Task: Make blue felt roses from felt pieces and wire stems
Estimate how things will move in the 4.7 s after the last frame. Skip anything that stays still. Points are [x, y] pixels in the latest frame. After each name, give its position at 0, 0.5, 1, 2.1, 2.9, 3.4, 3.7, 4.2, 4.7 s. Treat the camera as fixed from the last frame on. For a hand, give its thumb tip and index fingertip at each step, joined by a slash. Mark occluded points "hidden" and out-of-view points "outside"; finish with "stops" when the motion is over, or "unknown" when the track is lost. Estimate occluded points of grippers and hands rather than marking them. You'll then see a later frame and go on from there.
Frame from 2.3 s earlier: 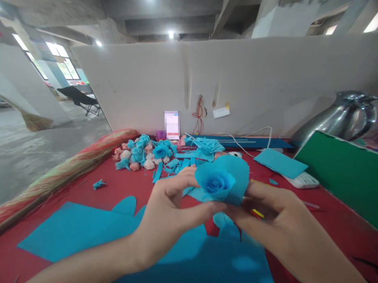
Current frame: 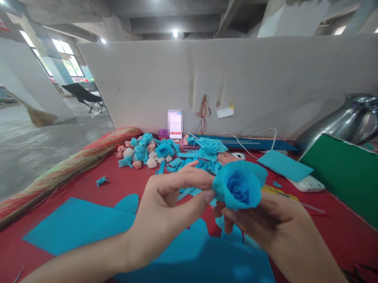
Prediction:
blue felt rose: [239, 186] [236, 187] [233, 186] [228, 184] [228, 187] [234, 184] [238, 185] [237, 188] [234, 184]
left hand: [216, 192]/[224, 192] [233, 217]/[234, 210] [231, 212]/[232, 204] [227, 205]/[226, 200] [224, 207]/[217, 196] [216, 191]/[224, 184] [226, 206]/[223, 194] [228, 210]/[222, 194] [225, 205]/[218, 184]
right hand: [219, 204]/[221, 221] [219, 215]/[217, 231] [218, 213]/[209, 218] [218, 215]/[209, 225] [220, 208]/[211, 228] [226, 207]/[220, 231] [224, 208]/[214, 231] [222, 212]/[214, 236] [224, 219]/[210, 226]

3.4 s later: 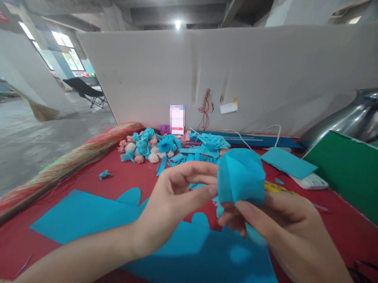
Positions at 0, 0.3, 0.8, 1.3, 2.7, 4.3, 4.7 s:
blue felt rose: [241, 178] [246, 179] [245, 182] [241, 177] [251, 184] [251, 189] [240, 177]
left hand: [223, 185]/[232, 177] [234, 200]/[230, 188] [236, 204]/[229, 188] [233, 199]/[225, 177] [237, 198]/[237, 197] [230, 195]/[233, 193] [221, 184]/[218, 180]
right hand: [232, 201]/[226, 225] [230, 202]/[220, 225] [228, 206]/[220, 230] [230, 212]/[215, 219] [235, 199]/[230, 193] [231, 201]/[226, 195] [286, 184]/[290, 177]

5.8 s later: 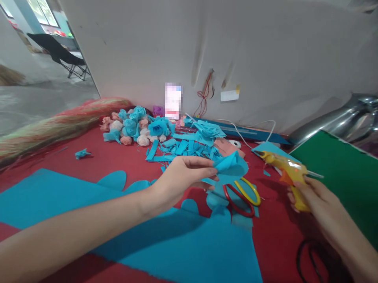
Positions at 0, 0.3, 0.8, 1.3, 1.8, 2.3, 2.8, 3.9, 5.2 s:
blue felt rose: [231, 167] [226, 174] [218, 190] [216, 192] stops
yellow hot glue gun: [290, 172] [298, 170] [258, 182] [246, 187] [245, 188] [246, 187] [247, 187] [252, 186] [259, 185]
left hand: [220, 169]/[217, 168] [218, 178]/[216, 177] [211, 192]/[212, 190] [211, 196]/[212, 194] stops
right hand: [295, 175]/[292, 182] [280, 191]/[299, 183] [271, 197]/[287, 205] [263, 198]/[270, 192] [262, 198]/[268, 188] [262, 199]/[274, 203] [261, 199]/[275, 207] [259, 199]/[279, 212] [261, 203]/[276, 201]

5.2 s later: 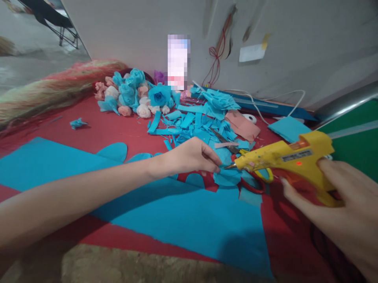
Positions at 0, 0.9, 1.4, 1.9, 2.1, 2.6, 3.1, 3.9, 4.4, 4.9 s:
blue felt rose: [227, 169] [251, 186] [279, 207] [280, 211] [278, 210] [283, 204] [285, 203] [295, 213] stops
yellow hot glue gun: [295, 158] [295, 164] [303, 167] stops
left hand: [221, 172]/[221, 169] [237, 180]/[237, 179] [253, 199]/[264, 202] [253, 203]/[264, 208] [254, 203]/[263, 208] [257, 204]/[266, 202] [265, 206]/[272, 204] [274, 212]/[267, 209] [257, 182]/[270, 185] [263, 188]/[257, 203]
right hand: [288, 180]/[309, 179] [295, 164]/[308, 162] [288, 216]/[286, 188] [270, 209]/[269, 199] [271, 206]/[270, 199] [266, 201]/[269, 193] [272, 200]/[273, 193] [273, 214]/[277, 204] [280, 213]/[284, 208] [278, 213]/[284, 209]

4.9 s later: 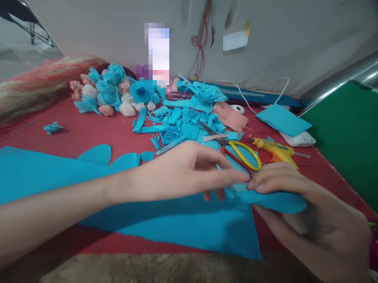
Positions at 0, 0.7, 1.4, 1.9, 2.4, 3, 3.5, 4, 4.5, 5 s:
blue felt rose: [272, 199] [270, 193] [264, 191] [252, 153] [262, 109] hidden [249, 93] [268, 81] [273, 98] hidden
left hand: [240, 176]/[237, 192] [233, 191]/[232, 197] [231, 192]/[232, 199] [229, 158]/[224, 172] [230, 120]/[222, 135] unknown
right hand: [258, 200]/[260, 195] [256, 194]/[261, 193] [265, 191]/[263, 201] unknown

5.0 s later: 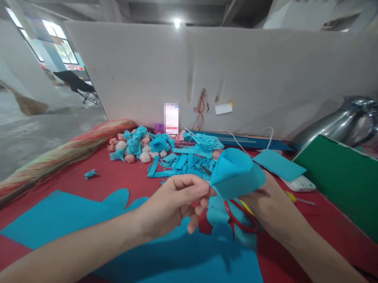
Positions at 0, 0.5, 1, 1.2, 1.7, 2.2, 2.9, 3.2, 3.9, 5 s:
blue felt rose: [236, 174] [240, 181] [235, 177] [234, 175] [229, 175] [222, 176] [216, 179] [215, 177] [211, 174] [210, 180]
left hand: [212, 186]/[205, 206] [213, 190]/[208, 204] [212, 192]/[208, 204] [213, 193]/[209, 203] [212, 194]/[208, 199] [206, 189]/[205, 188] [205, 194]/[202, 192] [203, 191]/[199, 187] [202, 191]/[195, 188] [210, 209]/[201, 193]
right hand: [220, 183]/[218, 185] [220, 181]/[213, 186] [213, 192]/[212, 189] [210, 197]/[212, 196] [209, 201]/[212, 193] [203, 206]/[203, 195] [209, 205]/[216, 216] [206, 204]/[205, 211] [209, 195]/[205, 198] [204, 203]/[197, 212]

